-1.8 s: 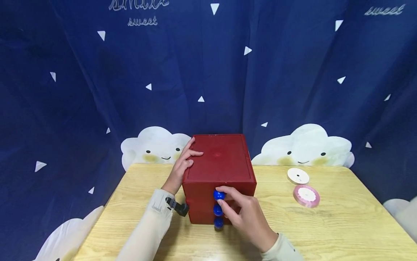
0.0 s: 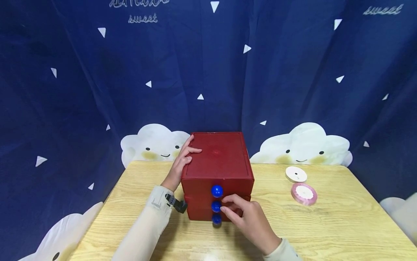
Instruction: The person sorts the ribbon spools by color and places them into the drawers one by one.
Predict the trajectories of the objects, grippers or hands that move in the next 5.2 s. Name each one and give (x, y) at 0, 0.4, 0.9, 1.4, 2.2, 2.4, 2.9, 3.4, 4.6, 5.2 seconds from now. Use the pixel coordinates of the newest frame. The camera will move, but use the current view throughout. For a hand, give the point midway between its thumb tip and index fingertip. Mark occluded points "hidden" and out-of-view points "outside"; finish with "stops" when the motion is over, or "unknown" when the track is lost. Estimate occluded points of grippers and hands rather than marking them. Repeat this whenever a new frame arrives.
red drawer with blue knob: (217, 202) (217, 202) (217, 200) (215, 200) (216, 204) (216, 205) (217, 209) (218, 212) (218, 218) (219, 222)
right hand: (224, 206) (222, 208) (218, 208) (216, 208) (216, 212) (217, 215) (217, 221) (217, 227) (217, 236) (216, 242)

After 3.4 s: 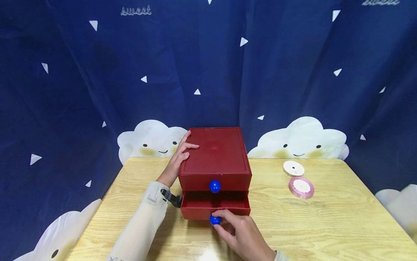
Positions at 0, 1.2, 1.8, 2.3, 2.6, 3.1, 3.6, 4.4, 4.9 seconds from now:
red drawer with blue knob: (216, 207) (216, 214) (216, 217) (216, 219) (216, 220) (216, 222) stops
right hand: (215, 222) (215, 232) (214, 237) (215, 243) (215, 247) (215, 251) (215, 254) (216, 257) (224, 258)

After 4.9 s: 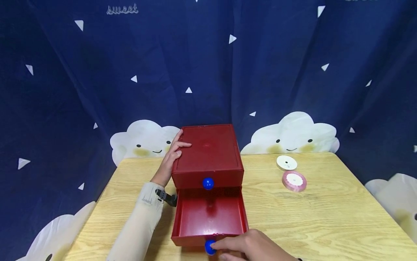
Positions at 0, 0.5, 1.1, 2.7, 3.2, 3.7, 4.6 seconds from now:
right hand: (217, 253) (240, 234) (263, 191) (292, 181) (294, 179) (292, 182) (289, 184)

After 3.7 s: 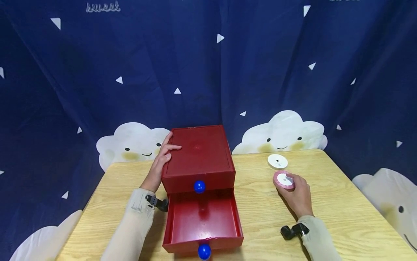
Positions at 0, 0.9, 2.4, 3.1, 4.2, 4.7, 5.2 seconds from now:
pink ribbon spool: (284, 181) (282, 181) (267, 170) (250, 183) (216, 209) (209, 209) (202, 214)
right hand: (284, 180) (281, 183) (269, 178) (253, 192) (223, 219) (215, 219) (207, 223)

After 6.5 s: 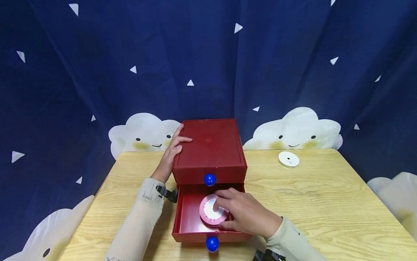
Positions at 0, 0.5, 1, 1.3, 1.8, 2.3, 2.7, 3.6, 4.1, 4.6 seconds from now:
right hand: (219, 218) (219, 217) (218, 214) (218, 213) (221, 217) (220, 247) outside (209, 259) (210, 251) (210, 247)

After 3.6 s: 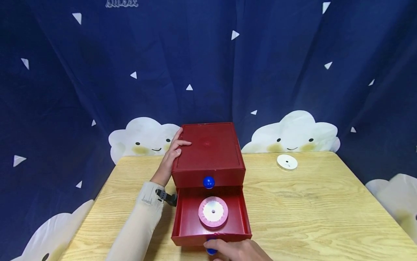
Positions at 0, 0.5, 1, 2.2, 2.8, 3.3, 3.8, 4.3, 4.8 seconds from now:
red drawer with blue knob: (211, 222) (212, 222) (211, 220) (211, 216) (210, 212) (210, 209) (210, 207) (210, 204) (210, 200)
right hand: (208, 260) (209, 252) (209, 249) (209, 238) (208, 229) (208, 224) (209, 219) (210, 214) (211, 206)

